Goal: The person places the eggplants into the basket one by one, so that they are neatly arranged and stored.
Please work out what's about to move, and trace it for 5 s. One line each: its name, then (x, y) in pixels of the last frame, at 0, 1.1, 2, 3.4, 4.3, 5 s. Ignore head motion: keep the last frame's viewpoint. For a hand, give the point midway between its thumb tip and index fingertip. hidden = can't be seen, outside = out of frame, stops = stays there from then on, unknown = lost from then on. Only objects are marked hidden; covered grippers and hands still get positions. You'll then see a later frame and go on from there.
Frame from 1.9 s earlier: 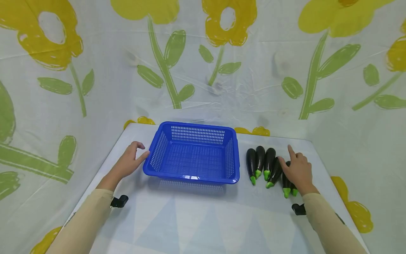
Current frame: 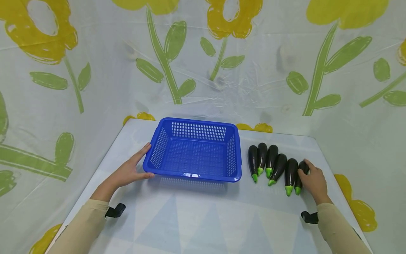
dark purple eggplant with green stem: (301, 176) (301, 175) (298, 168) (272, 161) (257, 155) (252, 147)
right hand: (304, 165) (305, 164) (300, 157) (272, 149) (257, 143) (251, 137)

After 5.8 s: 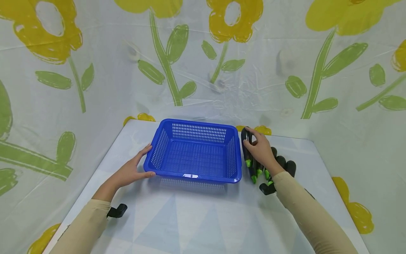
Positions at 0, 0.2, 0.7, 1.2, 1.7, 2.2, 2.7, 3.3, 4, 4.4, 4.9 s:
dark purple eggplant with green stem: (246, 145) (245, 143) (240, 140) (233, 136) (225, 135) (218, 134) (209, 134) (199, 137) (189, 140) (184, 144) (179, 148)
right hand: (244, 135) (243, 133) (237, 129) (230, 125) (222, 124) (215, 123) (205, 124) (194, 127) (184, 129) (178, 134) (174, 139)

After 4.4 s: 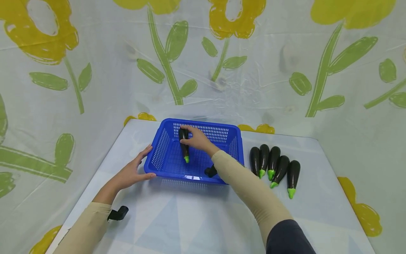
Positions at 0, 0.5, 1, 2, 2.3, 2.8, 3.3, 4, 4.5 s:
dark purple eggplant with green stem: (185, 144) (180, 148) (177, 151) stops
right hand: (179, 134) (175, 139) (173, 143) (174, 145) (175, 144) (178, 143) (181, 141) (185, 141) (190, 141)

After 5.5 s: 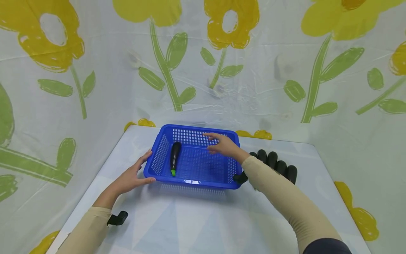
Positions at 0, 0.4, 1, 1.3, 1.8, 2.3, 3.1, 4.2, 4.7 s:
right hand: (204, 142) (211, 141) (220, 141) (224, 140) (231, 141) (240, 144) (261, 152) (290, 165) (291, 169)

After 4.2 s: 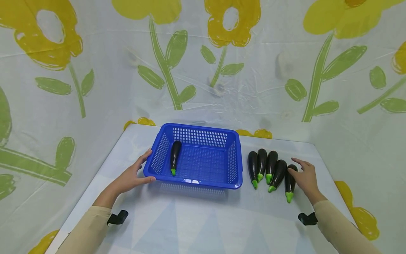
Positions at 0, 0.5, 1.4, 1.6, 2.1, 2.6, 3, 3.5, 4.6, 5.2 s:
dark purple eggplant with green stem: (291, 182) (290, 181) (289, 181) (288, 178) (284, 173) (280, 169) (274, 167) (268, 162) (252, 157) (246, 154)
right hand: (291, 165) (291, 168) (292, 168) (293, 166) (290, 161) (284, 157) (278, 154) (271, 150) (254, 145) (249, 141)

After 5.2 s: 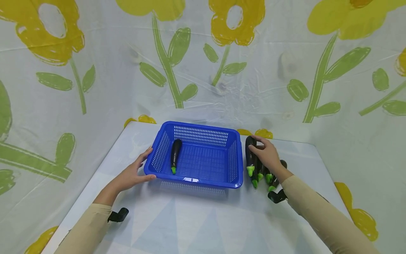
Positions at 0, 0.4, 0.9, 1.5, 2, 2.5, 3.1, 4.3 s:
dark purple eggplant with green stem: (251, 155) (246, 153) (240, 151) (227, 149) (221, 146) (216, 144) (207, 144) (194, 151)
right hand: (250, 141) (245, 140) (238, 138) (226, 136) (219, 133) (213, 131) (204, 131) (189, 139)

